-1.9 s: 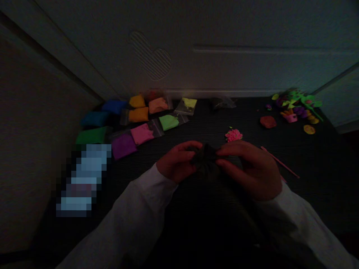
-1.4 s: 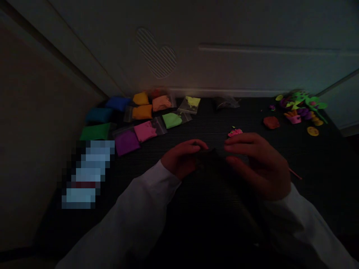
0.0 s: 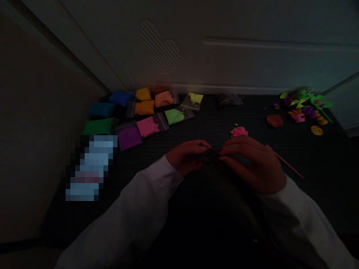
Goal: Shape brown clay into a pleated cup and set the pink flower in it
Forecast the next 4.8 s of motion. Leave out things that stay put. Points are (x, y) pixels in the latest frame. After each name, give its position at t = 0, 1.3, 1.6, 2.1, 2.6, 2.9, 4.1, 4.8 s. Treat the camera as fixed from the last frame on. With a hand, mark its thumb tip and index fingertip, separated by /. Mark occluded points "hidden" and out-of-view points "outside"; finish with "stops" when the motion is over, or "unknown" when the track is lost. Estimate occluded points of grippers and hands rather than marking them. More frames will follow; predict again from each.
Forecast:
dark brown pleated clay: (211, 159) (212, 139) (214, 140) (210, 137) (209, 137) (207, 134) (204, 133) (204, 135)
left hand: (208, 150)/(212, 152) (203, 149)/(202, 134) (208, 154)/(205, 135) (210, 151)/(205, 133) (212, 150)/(208, 132) (207, 142)/(206, 130) (204, 141)/(209, 136) (201, 138)/(210, 142)
right hand: (224, 159)/(220, 156) (220, 163)/(222, 149) (224, 154)/(222, 149) (223, 152)/(227, 144) (216, 148)/(218, 147) (222, 146)/(218, 141) (213, 154)/(211, 146) (215, 158)/(214, 150)

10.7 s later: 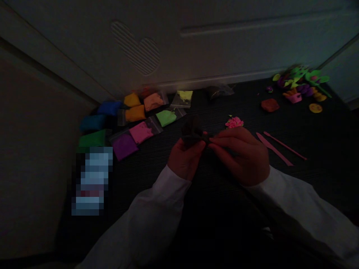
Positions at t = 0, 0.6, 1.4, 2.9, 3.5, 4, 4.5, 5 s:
dark brown pleated clay: (194, 132) (192, 129) (196, 129) (196, 134) (197, 136) (191, 141) stops
left hand: (207, 142)/(198, 134) (200, 137)/(198, 134) (201, 137)/(202, 135) (204, 142)/(203, 138) (207, 146)/(203, 136) (211, 151)/(200, 136) (209, 148)/(199, 135) (208, 147)/(197, 135)

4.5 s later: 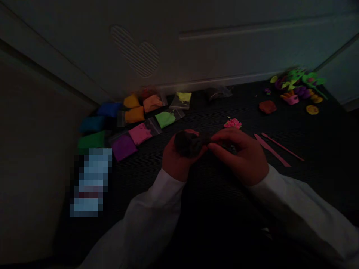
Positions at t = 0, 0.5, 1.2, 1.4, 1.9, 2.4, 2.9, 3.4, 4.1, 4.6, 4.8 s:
dark brown pleated clay: (189, 143) (191, 142) (194, 137) (194, 140) (195, 141) (194, 138) (194, 137) (196, 138) (196, 136) stops
left hand: (208, 149)/(197, 136) (206, 148)/(196, 136) (201, 148)/(198, 137) (204, 151)/(202, 138) (205, 147)/(203, 138) (199, 143)/(200, 137) (200, 143)/(201, 137) (200, 142)/(202, 138) (199, 140)/(202, 138) (205, 144)/(201, 136) (199, 146)/(194, 131)
right hand: (210, 146)/(210, 142) (212, 141)/(210, 141) (216, 145)/(211, 139) (214, 147)/(208, 140) (215, 147)/(208, 143) (219, 141)/(211, 138) (213, 147)/(211, 146) (213, 145)/(211, 145) (213, 145)/(212, 144) (214, 144)/(210, 142) (220, 137)/(215, 132)

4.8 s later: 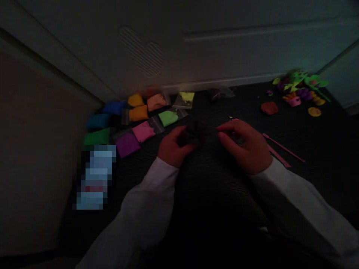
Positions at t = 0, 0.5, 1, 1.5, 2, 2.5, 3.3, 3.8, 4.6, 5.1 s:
dark brown pleated clay: (197, 133) (205, 141) (207, 139) (204, 139) (203, 139) (203, 138) (203, 138) (203, 139) (206, 141) (219, 133)
left hand: (200, 145)/(196, 130) (196, 146)/(200, 131) (199, 146)/(200, 138) (199, 147)/(199, 141) (198, 148)/(198, 139) (197, 146)/(197, 140) (197, 146)/(199, 143) (196, 146)/(198, 142) (185, 132)/(187, 131) (190, 132)/(192, 131)
right hand: (221, 136)/(217, 131) (222, 133)/(218, 128) (220, 134)/(216, 129) (213, 143)/(207, 139) (207, 145)/(204, 140) (207, 145)/(206, 144) (208, 145)/(207, 145) (209, 145)/(207, 146) (208, 150)/(207, 140) (209, 144)/(207, 135)

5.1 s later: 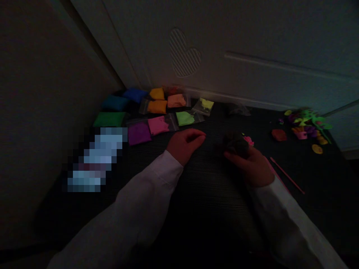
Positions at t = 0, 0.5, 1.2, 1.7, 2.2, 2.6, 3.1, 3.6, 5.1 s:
dark brown pleated clay: (234, 146) (238, 147) (232, 151) (233, 156) (232, 161) (232, 161) (232, 164) (242, 154) (238, 146)
left hand: (206, 137)/(206, 137) (218, 149)/(216, 152) (218, 150)/(213, 150) (222, 157)/(219, 150) (219, 152)/(219, 152) (220, 150)/(218, 148) (217, 148)/(217, 148) (219, 150)/(219, 148) (219, 154)/(223, 150)
right hand: (222, 154)/(221, 145) (226, 157)/(226, 146) (222, 160)/(222, 148) (232, 163)/(230, 150) (235, 168)/(230, 157) (233, 166)/(229, 155) (230, 168)/(225, 157) (230, 161)/(230, 147) (233, 155)/(228, 142)

